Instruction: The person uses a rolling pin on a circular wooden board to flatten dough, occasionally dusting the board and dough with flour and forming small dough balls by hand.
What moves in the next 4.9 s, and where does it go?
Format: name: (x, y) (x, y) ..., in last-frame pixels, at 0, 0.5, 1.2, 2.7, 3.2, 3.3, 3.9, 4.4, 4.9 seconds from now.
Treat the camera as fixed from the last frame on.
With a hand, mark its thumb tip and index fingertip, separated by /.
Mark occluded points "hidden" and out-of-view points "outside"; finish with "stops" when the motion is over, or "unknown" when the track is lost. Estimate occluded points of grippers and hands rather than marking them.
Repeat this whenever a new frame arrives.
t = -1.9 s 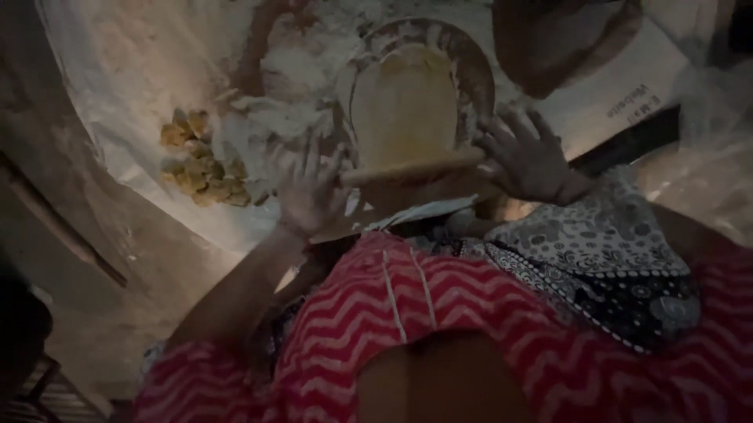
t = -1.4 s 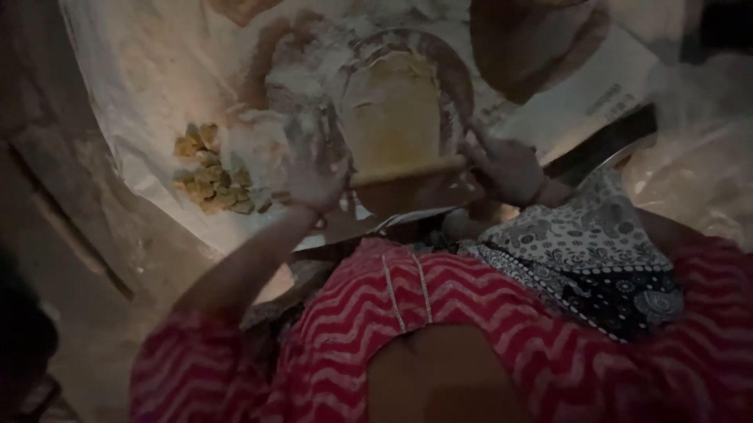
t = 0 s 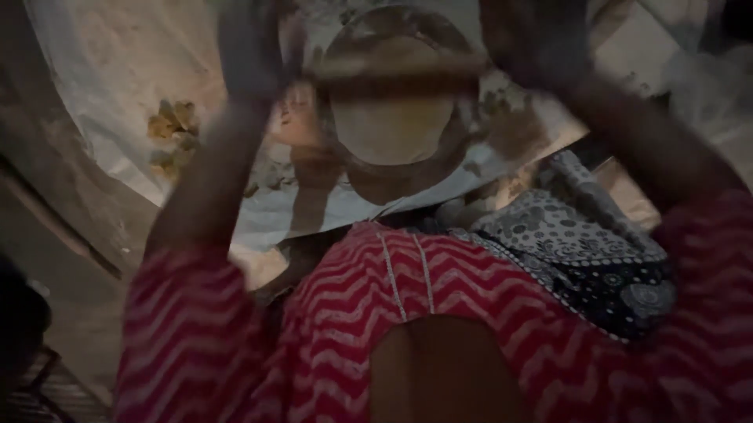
light wooden rolling pin: (398, 67) (394, 82) (404, 176) (412, 161) (401, 70) (405, 140) (398, 156) (415, 179) (407, 77)
flat yellow dough disc: (393, 103) (397, 124) (403, 113) (393, 91) (389, 107) (399, 94) (389, 89) (400, 109) (407, 126)
left hand: (300, 52)/(281, 33) (303, 65)/(286, 25) (371, 81)/(366, 68) (429, 106)/(407, 54) (302, 16)/outside (322, 113)/(312, 65) (354, 142)/(348, 92) (441, 127)/(430, 78) (315, 37)/(300, 4)

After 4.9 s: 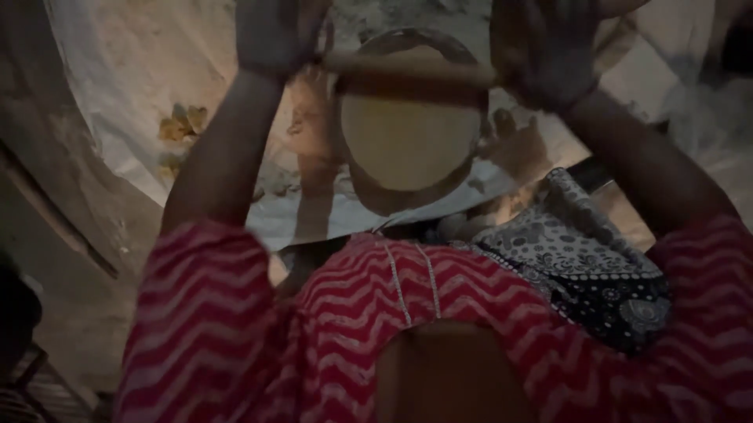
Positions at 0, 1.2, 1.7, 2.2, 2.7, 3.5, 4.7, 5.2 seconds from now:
light wooden rolling pin: (412, 69) (418, 185) (416, 171) (401, 63) (412, 163) (408, 77) (422, 156) (398, 120)
flat yellow dough disc: (411, 120) (399, 110) (407, 111) (403, 113) (396, 83) (401, 98) (405, 82) (397, 75)
left hand: (320, 27)/outside (420, 153)/(443, 107) (431, 132)/(426, 80) (304, 31)/outside (414, 145)/(451, 105) unknown
right hand: (497, 67)/(517, 3) (483, 188)/(476, 170) (476, 169)/(472, 154) unknown

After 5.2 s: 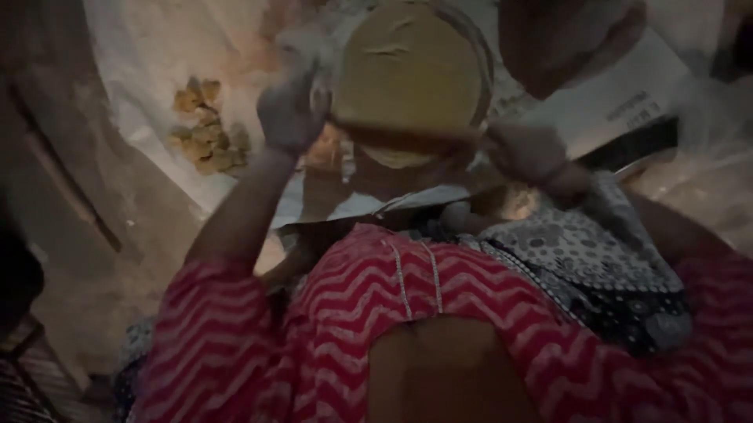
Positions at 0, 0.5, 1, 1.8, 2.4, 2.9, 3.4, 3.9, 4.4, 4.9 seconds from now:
light wooden rolling pin: (407, 128) (400, 169) hidden hidden hidden hidden hidden hidden hidden hidden
flat yellow dough disc: (408, 85) (398, 90) (432, 85) outside outside outside stops
small dough ball: hidden hidden hidden hidden hidden hidden hidden hidden (210, 92) (305, 54)
left hand: (325, 92)/(314, 60) (337, 95)/(328, 86) (378, 94)/(371, 64) (422, 84)/(421, 30) (425, 90)/(428, 36) (421, 86)/(424, 34) (398, 64)/(379, 15) (232, 72)/(206, 59) (185, 85)/(198, 82) (284, 33)/(297, 11)
right hand: (491, 137)/(495, 128) (466, 147)/(460, 140) (436, 101)/(429, 68) outside outside outside (450, 89)/(423, 38) (433, 102)/(399, 23) (435, 88)/(399, 21) (411, 56)/(396, 1)

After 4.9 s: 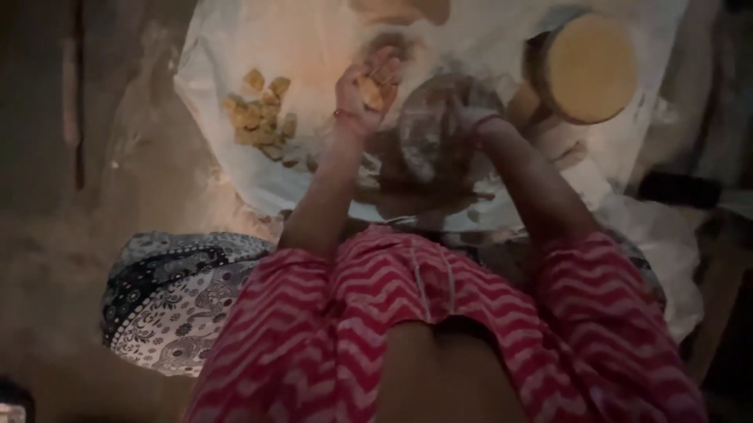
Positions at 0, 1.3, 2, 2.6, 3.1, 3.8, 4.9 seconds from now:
pile of yellow dough pieces: (261, 118) (261, 118) (261, 118) (261, 118) (261, 118) (262, 119) (262, 165)
white plastic sheet: (429, 53) (429, 53) (416, 67) (428, 63) (410, 73) (387, 95) (387, 95)
left hand: (365, 70)/(383, 60) (417, 79)/(435, 60) (238, 122)/(208, 127) (343, 94)/(336, 76) (249, 122)/(220, 112) (294, 99)/(286, 75) (252, 147)/(255, 127)
right hand: (445, 129)/(449, 86) (409, 92)/(408, 53) (435, 126)/(441, 98) (436, 121)/(439, 94) (435, 122)/(439, 93) (437, 126)/(439, 96) (419, 135)/(421, 108)

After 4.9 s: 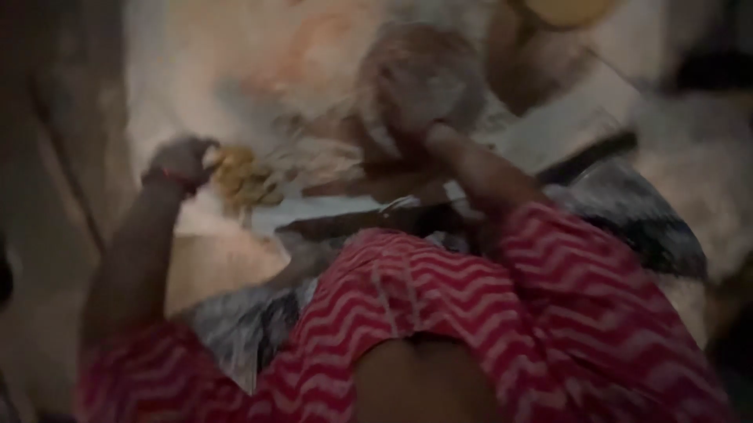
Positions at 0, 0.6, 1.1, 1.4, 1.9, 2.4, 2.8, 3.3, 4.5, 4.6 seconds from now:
dark wooden rolling pin: (65, 176) (65, 176) hidden hidden hidden hidden (268, 160) (237, 170) (249, 145) (249, 145)
pile of yellow dough pieces: (242, 179) (240, 156) hidden hidden hidden hidden hidden hidden hidden hidden
white plastic sheet: (341, 71) (329, 56) (316, 54) (350, 43) (352, 63) (351, 55) (370, 70) (406, 19) stops
left hand: (219, 167)/(217, 145) (156, 197)/(154, 208) (210, 171)/(199, 159) (280, 183)/(273, 170) unknown
right hand: (376, 106)/(368, 77) (377, 126)/(376, 92) (373, 131)/(375, 95) (358, 127)/(364, 99) (299, 183)/(262, 177) (291, 181)/(256, 174) (300, 186)/(271, 169) (431, 151)/(399, 130) (475, 100)/(458, 77) (483, 89)/(467, 62)

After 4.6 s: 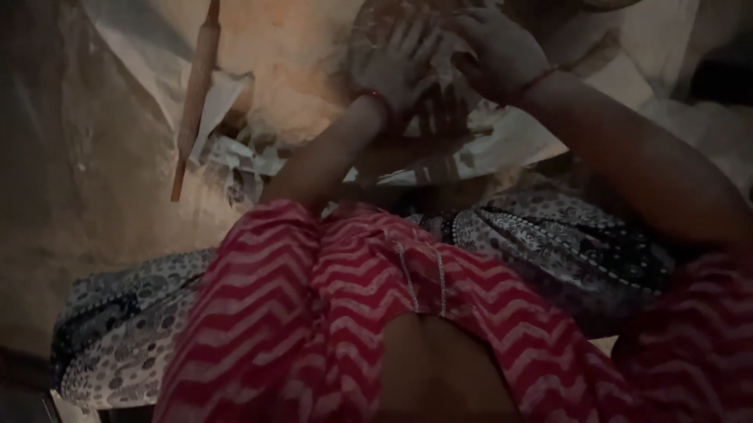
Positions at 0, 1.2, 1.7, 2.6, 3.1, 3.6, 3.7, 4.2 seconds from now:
left hand: (435, 77)/(440, 27) (401, 4)/outside outside outside outside (401, 79)/(403, 64) (429, 120)/(434, 82) (362, 76)/(354, 19)
right hand: (458, 57)/(443, 23) (391, 34)/outside (368, 59)/outside (506, 42)/(505, 39) (462, 154)/(459, 143) (451, 162)/(438, 152) (459, 167)/(451, 153) (505, 110)/(529, 66)

